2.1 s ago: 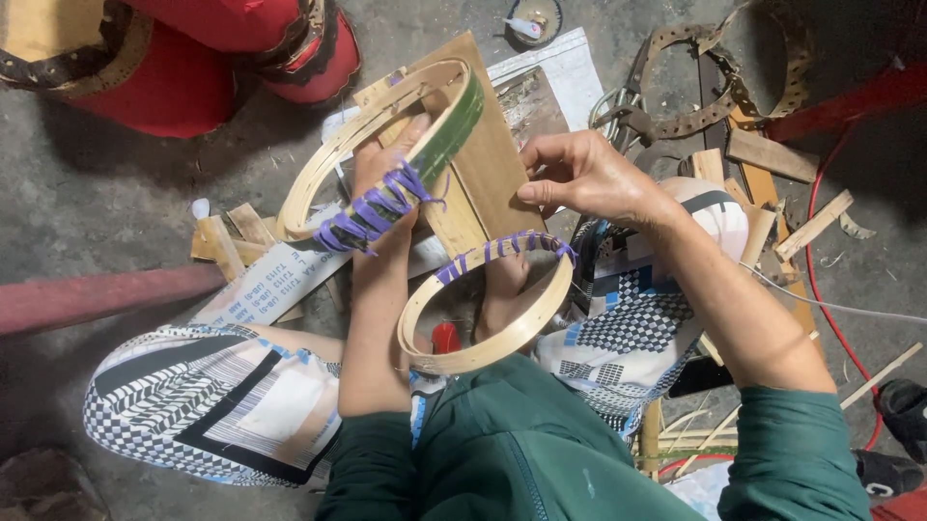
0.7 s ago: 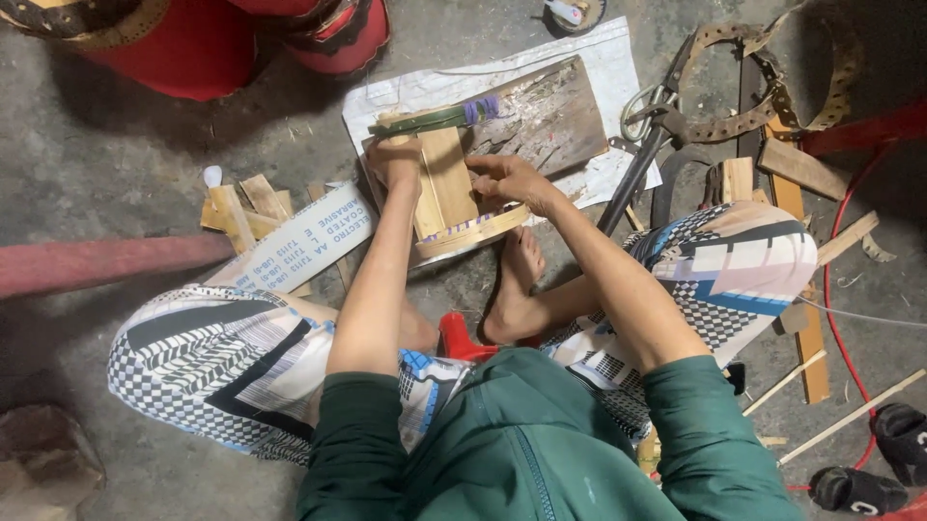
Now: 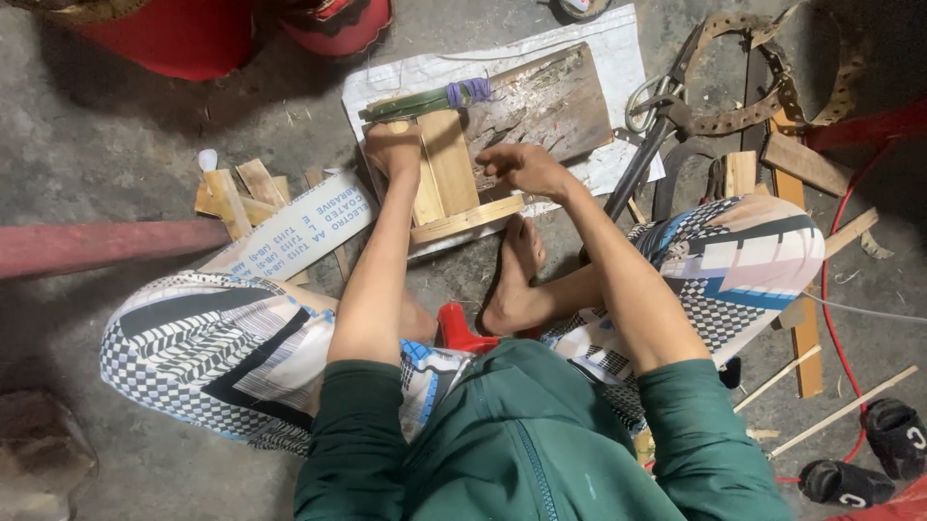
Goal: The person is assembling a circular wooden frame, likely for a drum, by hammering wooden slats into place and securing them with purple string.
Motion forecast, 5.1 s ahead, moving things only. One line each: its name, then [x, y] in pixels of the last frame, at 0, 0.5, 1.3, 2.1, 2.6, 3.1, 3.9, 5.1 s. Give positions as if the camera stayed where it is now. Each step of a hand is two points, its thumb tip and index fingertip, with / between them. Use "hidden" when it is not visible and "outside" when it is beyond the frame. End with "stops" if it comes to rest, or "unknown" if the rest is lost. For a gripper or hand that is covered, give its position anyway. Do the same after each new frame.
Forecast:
bamboo two-hoop drum frame with purple string: [432, 171] [433, 167] [437, 166] [438, 165] [442, 164] [409, 176] [429, 209] [453, 166]
light wooden slat: [450, 164] [451, 164] [448, 156] [452, 160] [469, 156] [474, 152] [474, 152] [494, 157]
worn brown wooden board: [514, 119] [514, 119] [514, 119] [514, 119] [514, 119] [504, 123] [472, 114] [473, 78]
left hand: [419, 125]/[404, 128] [419, 122]/[402, 125] [426, 121]/[405, 126] [425, 124]/[407, 128] [430, 125]/[413, 133] [394, 120]/[379, 123] [417, 133]/[386, 145] [403, 105]/[410, 109]
right hand: [500, 181]/[477, 156] [491, 238]/[476, 183] [493, 143]/[487, 132] [473, 206]/[479, 192] [513, 156]/[522, 165] [521, 160]/[527, 153] [501, 94]/[507, 94] [494, 190]/[499, 166]

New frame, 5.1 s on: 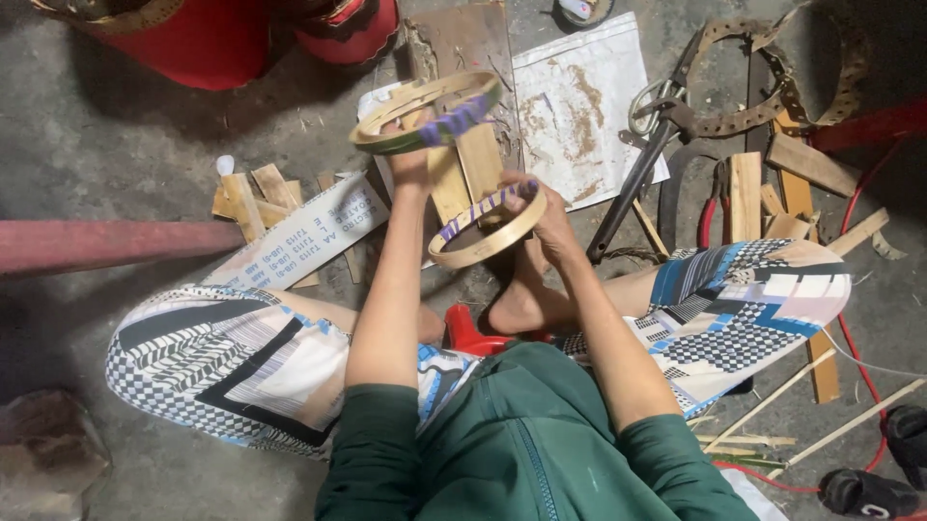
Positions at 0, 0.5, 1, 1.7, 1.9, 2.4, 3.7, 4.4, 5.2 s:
left hand: [399, 115]/[408, 118] [449, 124]/[424, 113] [448, 120]/[422, 112] [446, 126]/[437, 126] [445, 132]/[434, 125] [442, 128]/[427, 136] [412, 219]/[399, 211] [474, 236]/[444, 243] [483, 230]/[449, 205]
right hand: [491, 196]/[497, 173] [511, 205]/[510, 197] [508, 204]/[508, 197] [515, 199]/[511, 198] [515, 202]/[511, 202] [513, 205]/[511, 206] [510, 209]/[510, 203] [511, 209]/[513, 202] [519, 199]/[522, 194]

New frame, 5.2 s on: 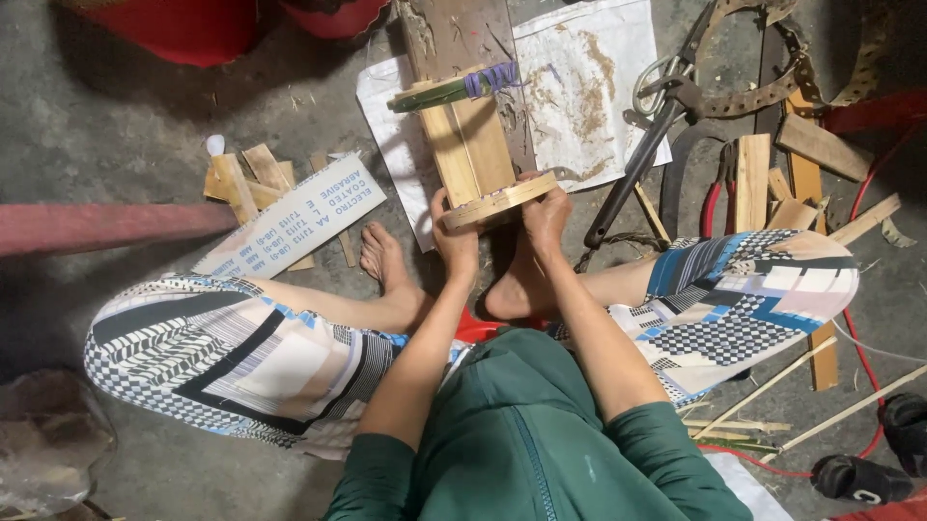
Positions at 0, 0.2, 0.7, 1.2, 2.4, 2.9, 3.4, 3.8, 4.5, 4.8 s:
bamboo two-hoop drum frame with purple string: [461, 148] [461, 146] [456, 126] [455, 127] [454, 129] [454, 127] [455, 131] [453, 129] [459, 138] [459, 144]
light wooden slat: [485, 145] [485, 143] [481, 123] [479, 123] [479, 125] [479, 126] [478, 129] [477, 127] [480, 134] [481, 141]
left hand: [479, 216]/[443, 189] [484, 216]/[442, 192] [463, 197]/[435, 171] [467, 200]/[432, 175] [473, 227]/[466, 227] [486, 198]/[484, 203] [486, 195]/[486, 196] [484, 219]/[495, 193] [487, 213]/[497, 186] [489, 210]/[496, 185]
right hand: [516, 184]/[519, 178] [513, 182]/[518, 177] [512, 177]/[517, 182] [516, 183]/[520, 186] [516, 185]/[521, 190] [517, 185]/[521, 187] [507, 177]/[511, 168] [505, 174]/[510, 166] [595, 142]/[588, 116] [592, 20]/[588, 26]

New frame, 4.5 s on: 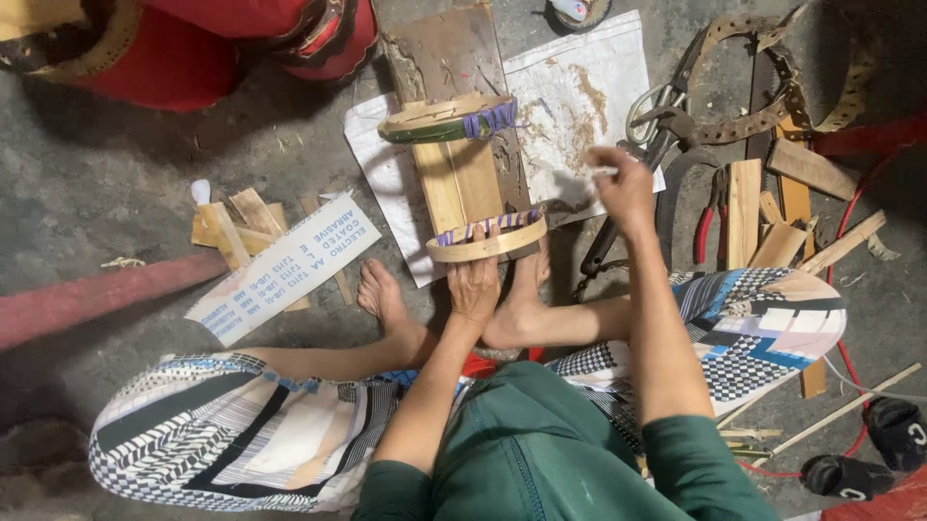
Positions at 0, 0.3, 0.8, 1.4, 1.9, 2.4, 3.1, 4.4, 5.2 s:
left hand: [487, 254]/[496, 228] [488, 250]/[495, 226] [491, 248]/[499, 220] [490, 254]/[498, 227] [485, 260]/[498, 242] [483, 264]/[494, 247] [489, 243]/[488, 238] [489, 234]/[490, 235] [494, 228]/[494, 231]
right hand: [593, 181]/[586, 155] [587, 59]/[582, 65] [547, 140]/[551, 131] [577, 216]/[578, 213] [502, 224]/[497, 236] [507, 233]/[505, 237] [508, 235]/[503, 236] [520, 219]/[535, 186] [528, 223]/[524, 222]

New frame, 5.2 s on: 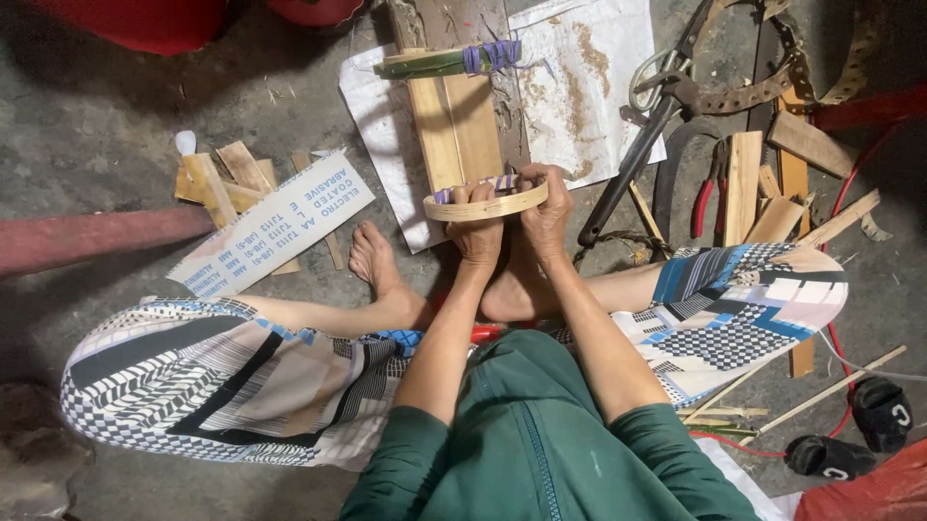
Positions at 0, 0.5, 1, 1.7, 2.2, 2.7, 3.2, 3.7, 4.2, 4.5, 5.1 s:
claw hammer: [637, 152] [637, 152] [637, 152] [637, 152] [646, 150] [659, 163] [620, 174] [582, 202] [607, 215] [614, 262] [612, 192]
right hand: [527, 178]/[524, 176] [511, 180]/[520, 171] [497, 183]/[521, 170] [498, 185]/[519, 170] [626, 157]/[662, 145] [650, 144]/[658, 144] [604, 158]/[600, 170] [559, 188]/[571, 218] [588, 201]/[589, 221] [608, 211]/[588, 270] [594, 156]/[606, 150]

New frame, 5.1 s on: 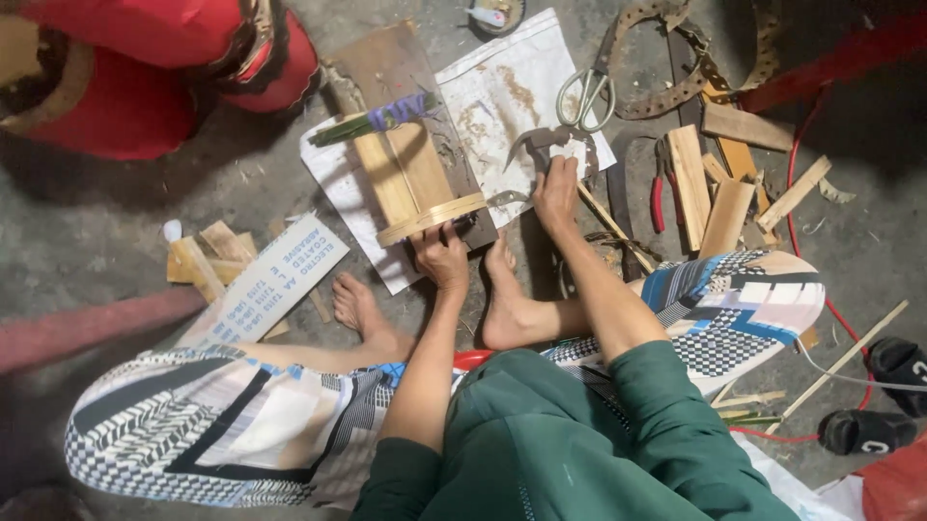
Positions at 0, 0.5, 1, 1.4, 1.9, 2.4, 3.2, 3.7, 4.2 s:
red-handled pliers: [665, 188] [666, 179] [659, 158] [683, 124] [609, 160] [560, 252] [478, 250] [481, 244] [482, 239]
right hand: [540, 173]/[550, 166] [639, 190]/[674, 198] [646, 174]/[663, 160] [661, 179]/[676, 169] [609, 211]/[601, 188] [565, 245]/[537, 238] [491, 279]/[492, 232] [488, 266]/[488, 227] [489, 263]/[490, 221]

